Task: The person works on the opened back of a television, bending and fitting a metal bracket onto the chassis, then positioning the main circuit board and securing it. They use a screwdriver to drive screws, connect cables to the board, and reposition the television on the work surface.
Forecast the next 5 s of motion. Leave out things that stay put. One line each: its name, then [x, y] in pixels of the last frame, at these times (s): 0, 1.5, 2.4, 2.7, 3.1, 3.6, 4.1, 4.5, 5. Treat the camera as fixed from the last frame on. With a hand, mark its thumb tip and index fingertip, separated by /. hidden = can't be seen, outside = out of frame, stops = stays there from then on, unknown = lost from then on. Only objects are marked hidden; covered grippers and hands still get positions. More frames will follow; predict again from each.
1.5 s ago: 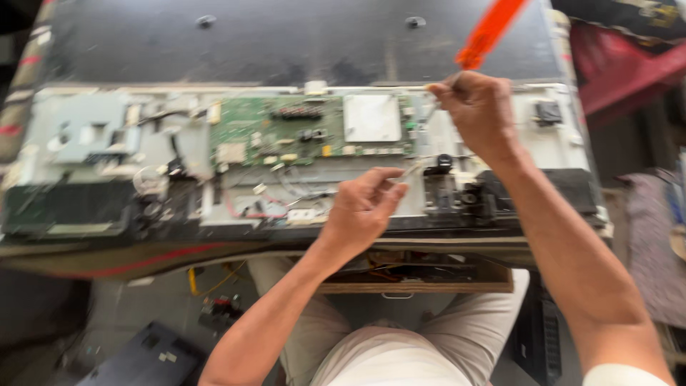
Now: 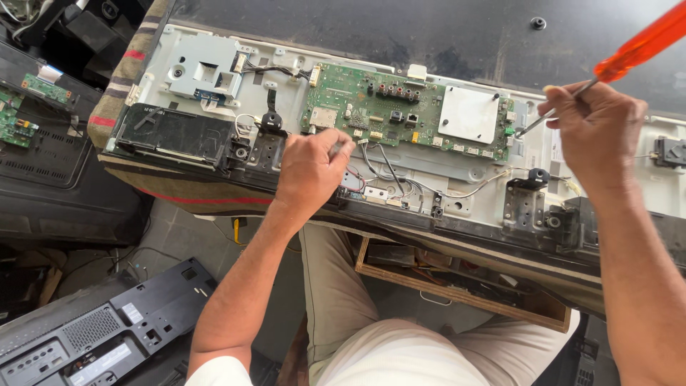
orange-handled screwdriver: [606, 72] [434, 74] [365, 119] [363, 121] [362, 122] [364, 117] [366, 117] [369, 116] [374, 101]
black and grey cable with white plug: [371, 164] [385, 172] [382, 170] [382, 171] [382, 171] [378, 166] stops
left hand: [354, 146]/[351, 148] [375, 151]/[368, 148] [379, 149]/[365, 155] [378, 149]/[366, 155] [380, 146]/[369, 154] [366, 144]/[367, 129] [369, 143]/[370, 132] [372, 138]/[372, 130] [335, 146]/[342, 125]
right hand: [554, 92]/[548, 96] [441, 122]/[434, 129] [386, 146]/[390, 133] [387, 146]/[387, 132] [386, 145]/[386, 133] [386, 144]/[388, 137] [387, 143]/[389, 137] stops

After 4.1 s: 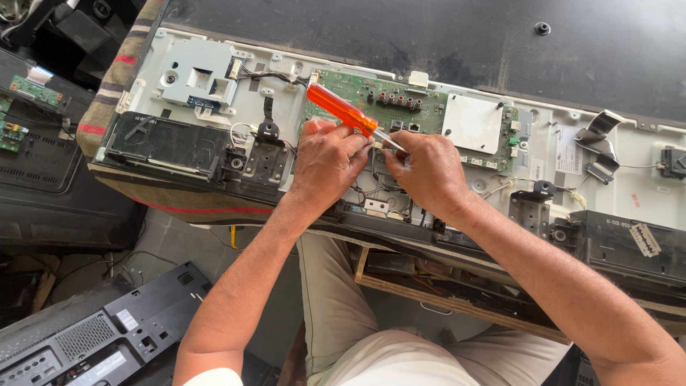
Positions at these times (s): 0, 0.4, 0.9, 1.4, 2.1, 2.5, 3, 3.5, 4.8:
orange-handled screwdriver: [366, 125] [368, 124] [370, 111] [332, 149] [345, 116] stops
left hand: [369, 152]/[370, 140] [372, 147]/[372, 138] [334, 157]/[341, 135] [345, 176]/[328, 186] [362, 150]/[354, 163] [361, 151]/[350, 159] [357, 154]/[347, 158] [361, 156]/[349, 160] [358, 151]/[346, 154]
right hand: [387, 152]/[389, 145] [388, 151]/[390, 144] [387, 147]/[388, 147] [366, 171]/[365, 166] [376, 142]/[374, 132] [373, 144]/[369, 134] [371, 146]/[366, 139] stops

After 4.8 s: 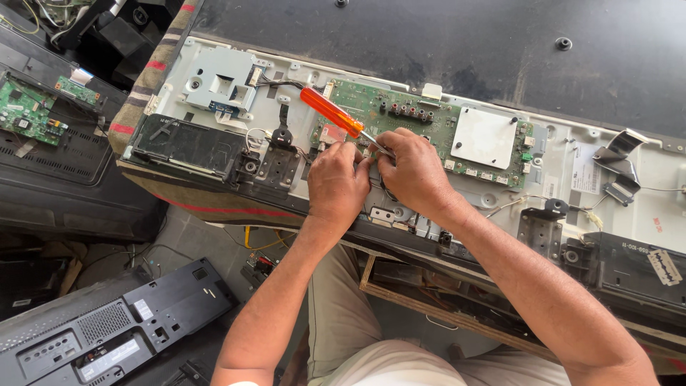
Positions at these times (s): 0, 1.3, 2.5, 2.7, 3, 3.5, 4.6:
orange-handled screwdriver: [353, 127] [559, 102] [558, 80] stops
left hand: [369, 160]/[357, 162] [419, 92]/[418, 86] [420, 101]/[433, 85] [418, 102]/[432, 87] [417, 100]/[434, 89] [424, 98]/[432, 91] [425, 103]/[431, 96]
right hand: [381, 155]/[377, 149] [565, 133]/[577, 132] [432, 101]/[437, 108] [431, 99]/[438, 107] [434, 94]/[438, 103] [435, 96]/[443, 107] [433, 100]/[438, 107]

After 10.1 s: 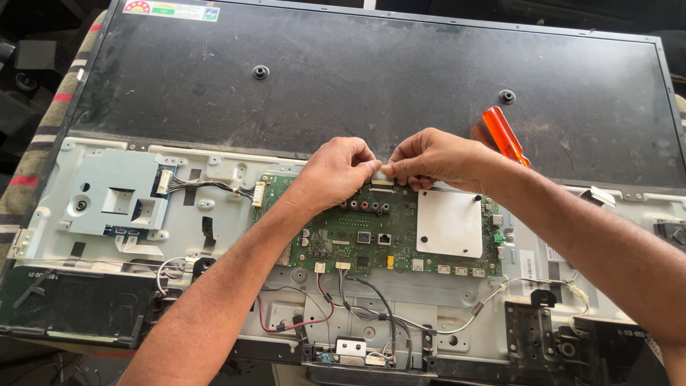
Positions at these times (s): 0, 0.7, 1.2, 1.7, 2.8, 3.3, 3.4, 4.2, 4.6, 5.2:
left hand: [378, 165]/[371, 168] [375, 168]/[370, 170] [376, 164]/[370, 168] [371, 163]/[366, 166] [124, 272]/[129, 271] [26, 288]/[40, 282] [10, 278]/[25, 273] outside outside outside
right hand: [388, 170]/[392, 178] [383, 170]/[390, 182] [388, 164]/[393, 174] [428, 129]/[437, 136] [636, 239]/[641, 240] unknown

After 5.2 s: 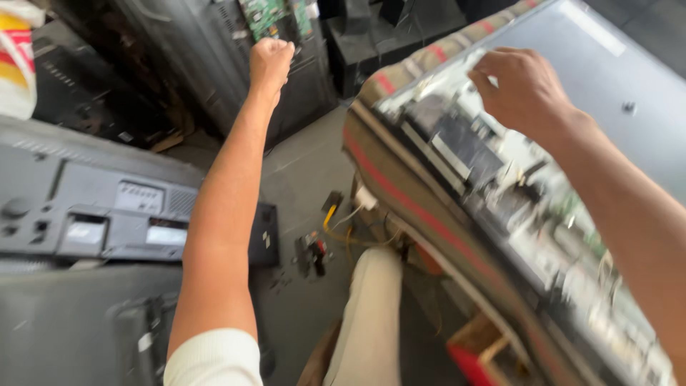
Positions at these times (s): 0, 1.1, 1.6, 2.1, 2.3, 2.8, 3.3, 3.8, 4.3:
black power cord: hidden hidden hidden hidden outside [353, 3] outside outside [444, 7]
left hand: [300, 31]/[298, 48] outside outside outside outside outside outside outside/[547, 20] outside
right hand: [473, 74]/[476, 72] [408, 75]/[430, 86] [417, 83]/[434, 82] [420, 82]/[429, 81] [420, 84]/[428, 83] [335, 49]/[334, 54] outside outside [479, 97]/[468, 98]

